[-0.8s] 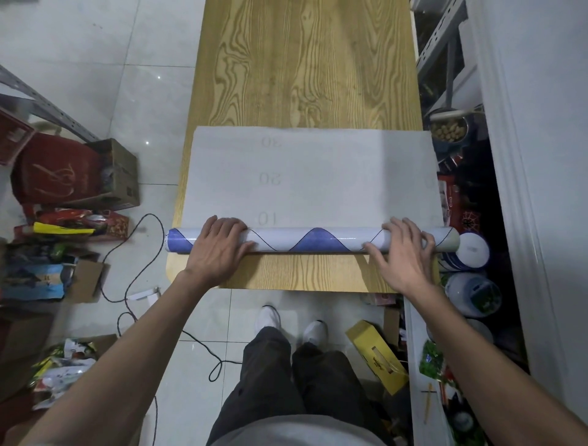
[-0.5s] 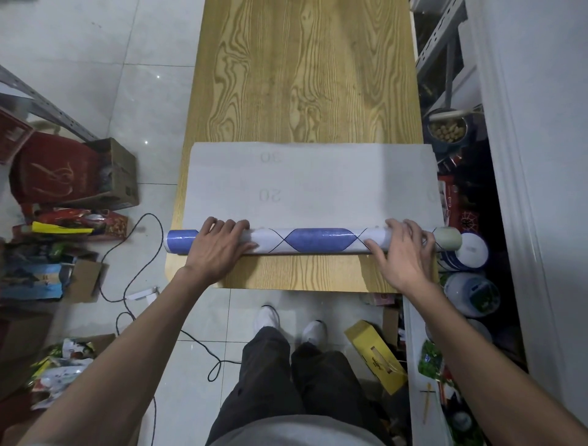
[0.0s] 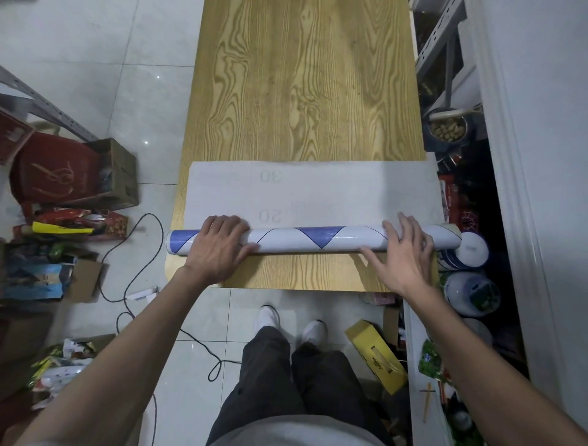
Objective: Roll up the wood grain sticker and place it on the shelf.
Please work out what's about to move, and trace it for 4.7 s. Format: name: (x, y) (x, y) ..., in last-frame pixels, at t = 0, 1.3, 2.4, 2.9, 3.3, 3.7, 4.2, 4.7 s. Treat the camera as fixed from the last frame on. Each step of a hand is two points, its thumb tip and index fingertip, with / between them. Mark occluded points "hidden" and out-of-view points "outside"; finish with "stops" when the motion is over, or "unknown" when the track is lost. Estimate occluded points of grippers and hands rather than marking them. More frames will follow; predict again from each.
blue and white diamond-patterned sticker roll: (313, 239) (314, 238) (318, 232) (342, 255) outside outside outside outside
left hand: (256, 244)/(242, 229) (254, 254)/(240, 229) (251, 217)/(236, 214) (252, 202)/(244, 184) (379, 401)/(371, 350) outside outside outside
right hand: (366, 245)/(388, 224) (367, 247)/(388, 224) (393, 229)/(401, 229) (470, 304)/(480, 297) outside unknown

